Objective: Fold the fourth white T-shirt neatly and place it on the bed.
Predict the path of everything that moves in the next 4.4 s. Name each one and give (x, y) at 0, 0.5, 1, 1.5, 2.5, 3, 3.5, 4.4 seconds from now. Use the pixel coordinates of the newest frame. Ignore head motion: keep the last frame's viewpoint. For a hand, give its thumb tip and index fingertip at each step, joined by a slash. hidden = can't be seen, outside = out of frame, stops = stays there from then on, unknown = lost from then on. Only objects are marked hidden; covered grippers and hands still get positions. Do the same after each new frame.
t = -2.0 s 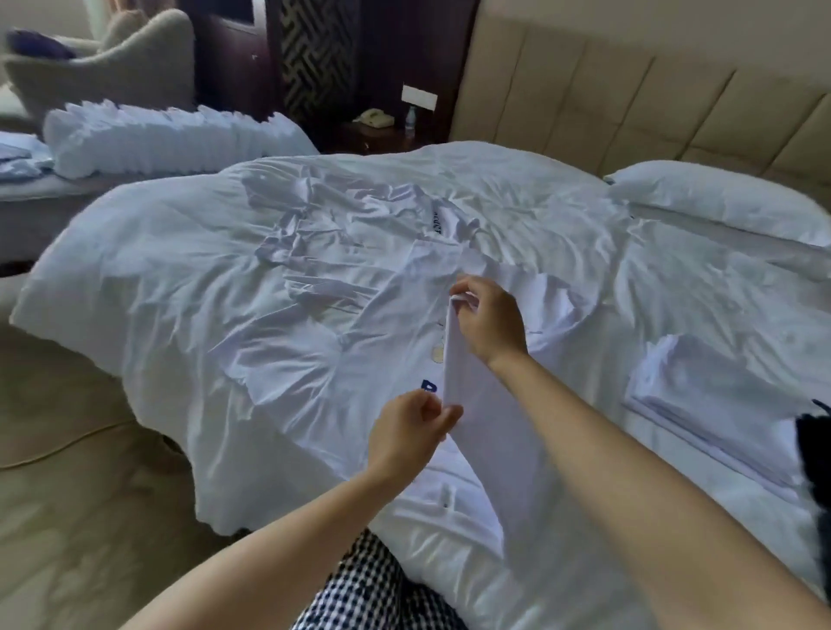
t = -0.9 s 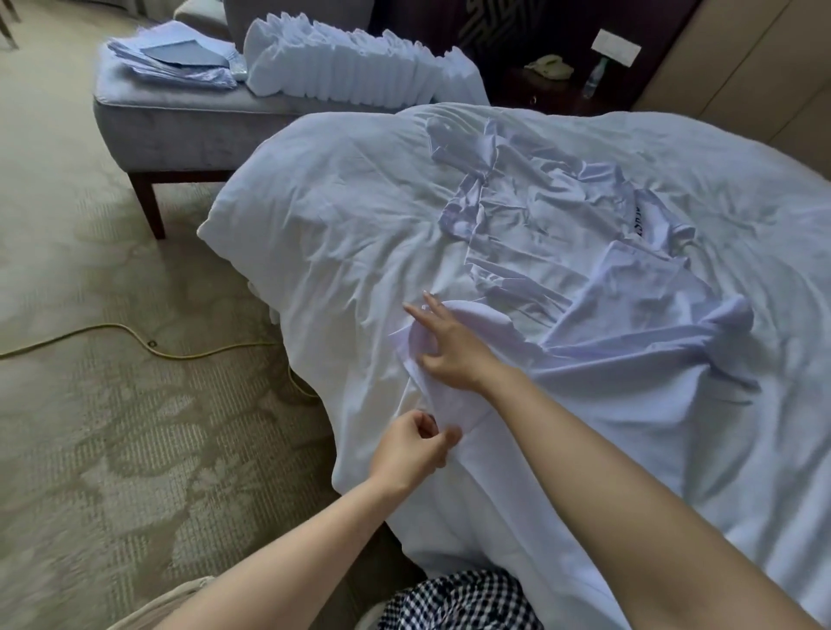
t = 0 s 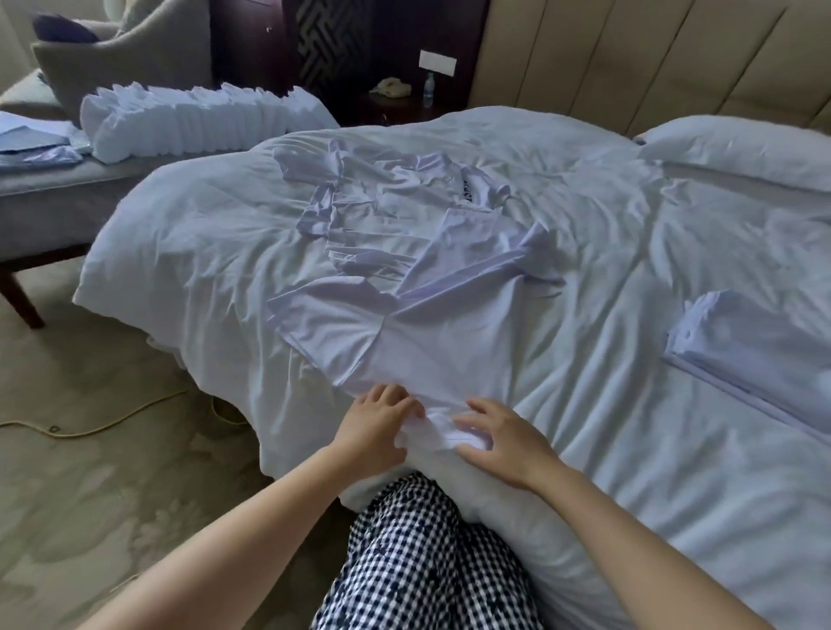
white T-shirt with small blue print: (441, 331) (445, 332) (445, 356) (456, 362) (469, 314) (452, 307) (452, 324) (447, 339)
left hand: (406, 444)/(422, 409) (408, 424)/(414, 425) (414, 437)/(435, 439) (485, 312)/(494, 308) (478, 247)/(477, 254) (426, 249)/(427, 236) (428, 253)/(433, 253) (312, 335)/(309, 308)
right hand: (457, 446)/(452, 412) (484, 436)/(478, 438) (470, 462)/(471, 452) (546, 308)/(538, 294) (530, 219)/(523, 217) (454, 215)/(447, 215) (447, 241)/(442, 239) (367, 387)/(366, 351)

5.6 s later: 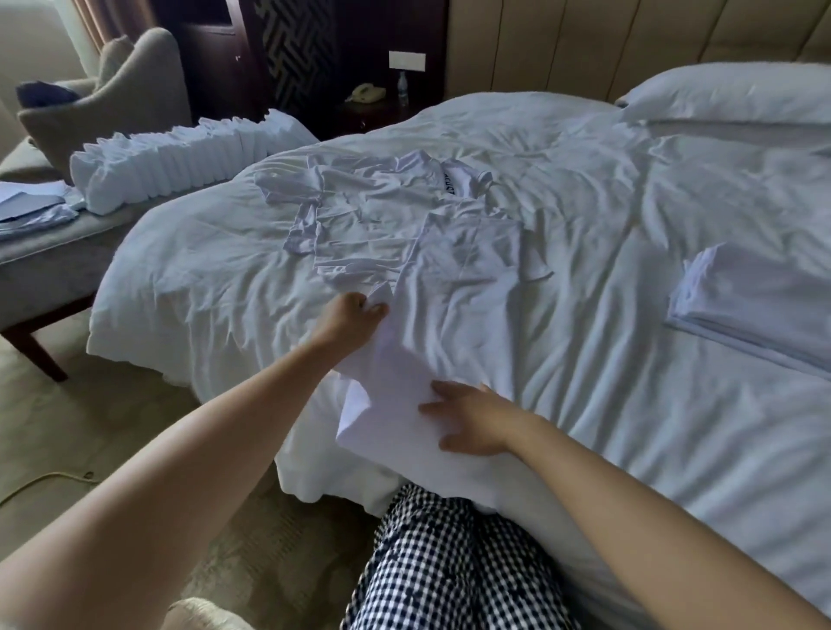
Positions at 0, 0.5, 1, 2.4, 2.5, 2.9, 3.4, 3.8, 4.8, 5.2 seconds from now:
white T-shirt with small blue print: (448, 344) (463, 334) (447, 331) (445, 349) (445, 349) (446, 355) (458, 379) (467, 367) (462, 325) (459, 313)
left hand: (380, 307)/(363, 326) (453, 351)/(455, 367) (421, 373)/(420, 348) (366, 439)/(372, 399) (363, 438)/(370, 402) (357, 429)/(370, 426) (373, 459)/(375, 442) (396, 367)/(377, 395) (422, 302)/(406, 295) (405, 355)/(397, 329)
right hand: (440, 440)/(420, 401) (515, 441)/(500, 437) (454, 367)/(445, 333) (500, 490)/(459, 442) (506, 497)/(459, 443) (500, 482)/(463, 444) (519, 447)/(511, 472) (545, 371)/(537, 391) (507, 309)/(525, 308) (506, 367)/(517, 342)

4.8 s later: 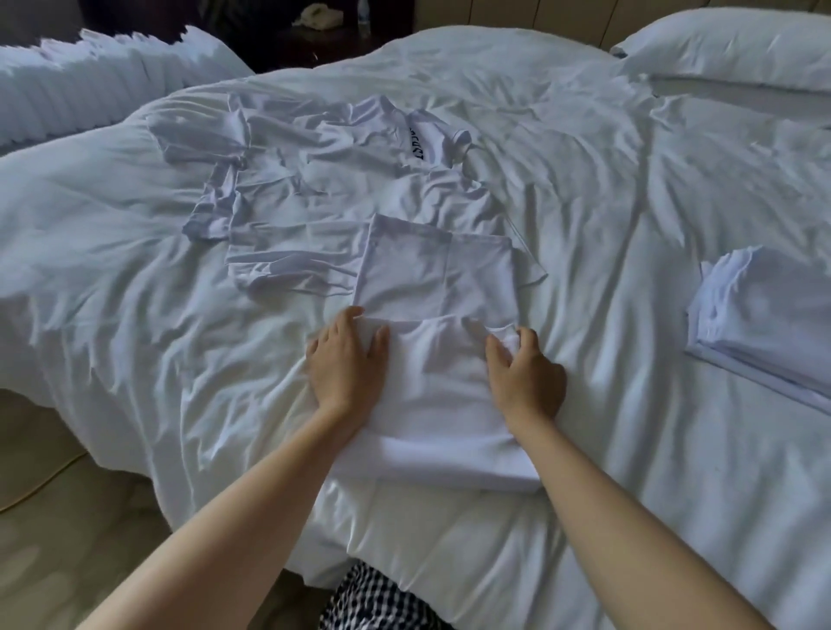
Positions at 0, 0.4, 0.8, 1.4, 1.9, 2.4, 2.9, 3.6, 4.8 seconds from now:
white T-shirt with small blue print: (435, 357) (430, 338) (430, 339) (434, 337) (448, 430) (442, 427) (435, 442) (442, 419) (717, 430)
left hand: (379, 326)/(358, 312) (352, 422)/(341, 378) (360, 499)/(373, 464) (358, 469)/(366, 446) (365, 504)/(355, 488) (374, 370)/(369, 373) (376, 356)/(372, 357) (358, 455)/(337, 380) (778, 468)/(761, 382)
right hand: (495, 336)/(518, 332) (498, 445)/(511, 398) (488, 515)/(468, 463) (541, 492)/(505, 455) (632, 516)/(646, 524) (556, 384)/(563, 406) (514, 371)/(531, 365) (532, 470)/(525, 418) outside

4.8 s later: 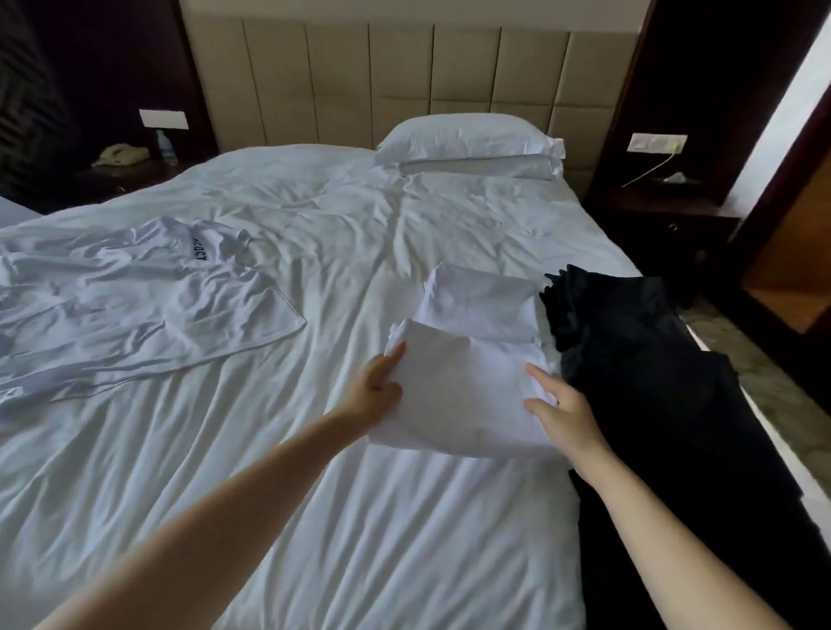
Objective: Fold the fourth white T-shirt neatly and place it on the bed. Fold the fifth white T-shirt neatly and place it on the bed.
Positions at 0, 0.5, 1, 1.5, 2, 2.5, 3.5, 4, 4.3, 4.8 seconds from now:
white T-shirt with small blue print: (464, 394) (475, 411) (495, 385) stops
white T-shirt with green tree print: (117, 312) (117, 312) (117, 312) (117, 312) (117, 312) (94, 322) (149, 417) (150, 404) (145, 400) (144, 420)
left hand: (395, 396)/(399, 347) (425, 410)/(420, 376) (366, 425)/(366, 381) (132, 427)/(124, 383) (12, 416)/outside (40, 415)/(46, 411) (245, 453)/(253, 439) (53, 509)/(60, 476) (28, 487)/(33, 489) (22, 516)/(24, 500)
right hand: (528, 404)/(524, 366) (515, 423)/(527, 400) (438, 418)/(432, 387) (212, 395)/(208, 369) (93, 393)/(94, 357) (79, 416)/(68, 401) (277, 444)/(265, 410) (126, 504)/(142, 445) (158, 465)/(150, 475) (159, 479)/(168, 468)

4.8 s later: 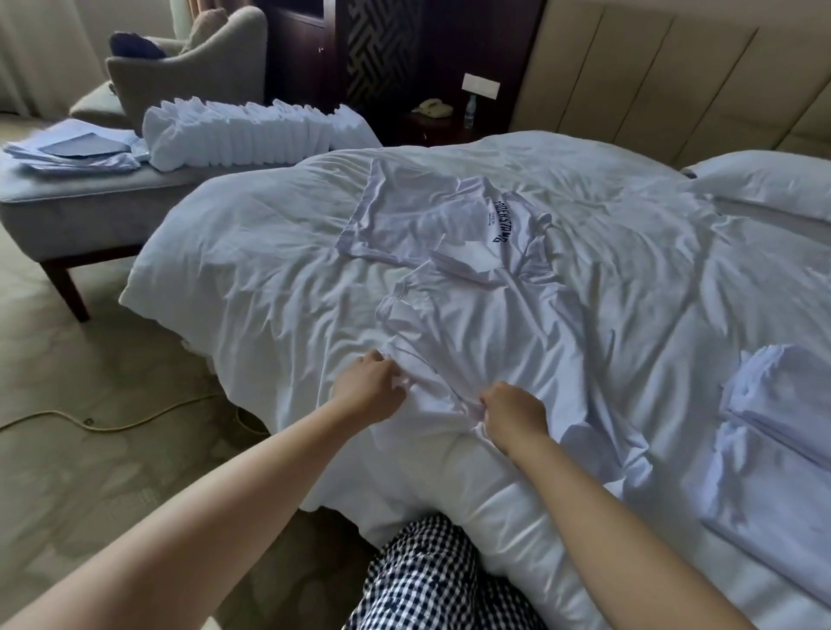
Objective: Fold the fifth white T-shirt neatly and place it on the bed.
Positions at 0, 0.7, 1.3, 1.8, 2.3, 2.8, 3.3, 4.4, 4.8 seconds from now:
white T-shirt with green tree print: (493, 357) (489, 388) (486, 375) (496, 391) (512, 411) (536, 427) (533, 434) (774, 301) outside
left hand: (403, 381)/(397, 367) (405, 359)/(379, 347) (400, 369)/(382, 360) (403, 365)/(378, 342) (458, 368)/(449, 372) (519, 403)/(507, 385) (510, 374)/(494, 362) outside unknown
right hand: (487, 410)/(487, 404) (429, 329)/(423, 327) (398, 307)/(389, 298) (451, 294)/(447, 294) (593, 292)/(587, 300) (680, 443)/(679, 462) (679, 460)/(674, 473) outside unknown

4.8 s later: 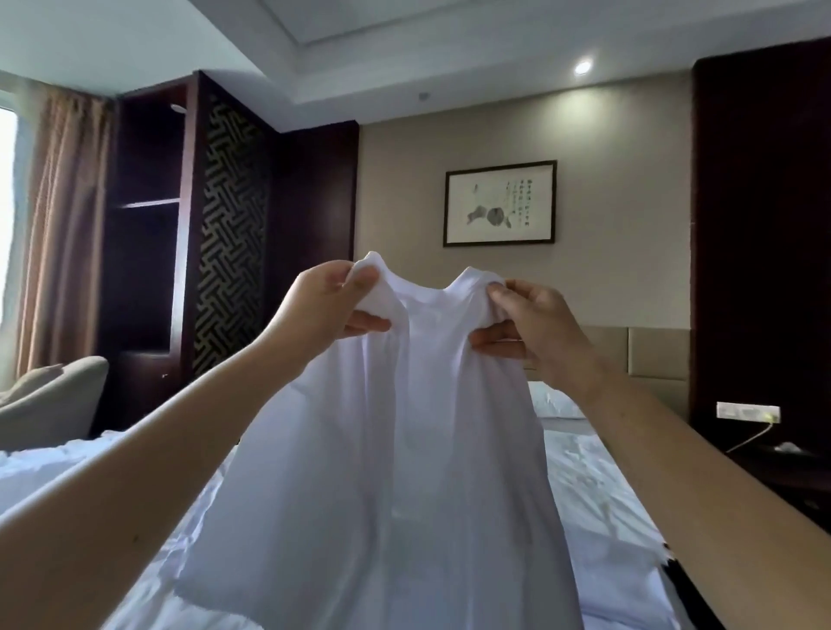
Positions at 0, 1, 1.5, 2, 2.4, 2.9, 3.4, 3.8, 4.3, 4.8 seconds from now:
white T-shirt with green tree print: (403, 455) (372, 370) (367, 560) (362, 614) outside (350, 629) (349, 608) (354, 612) (344, 606) (335, 610)
left hand: (374, 266)/(380, 286) (340, 299)/(338, 295) (304, 535)/(299, 537) outside outside outside outside outside outside outside
right hand: (488, 287)/(476, 297) (434, 302)/(429, 307) (434, 522)/(438, 533) outside outside outside (239, 618)/(223, 619) outside/(260, 616) (236, 596)/(243, 599) outside/(192, 626)

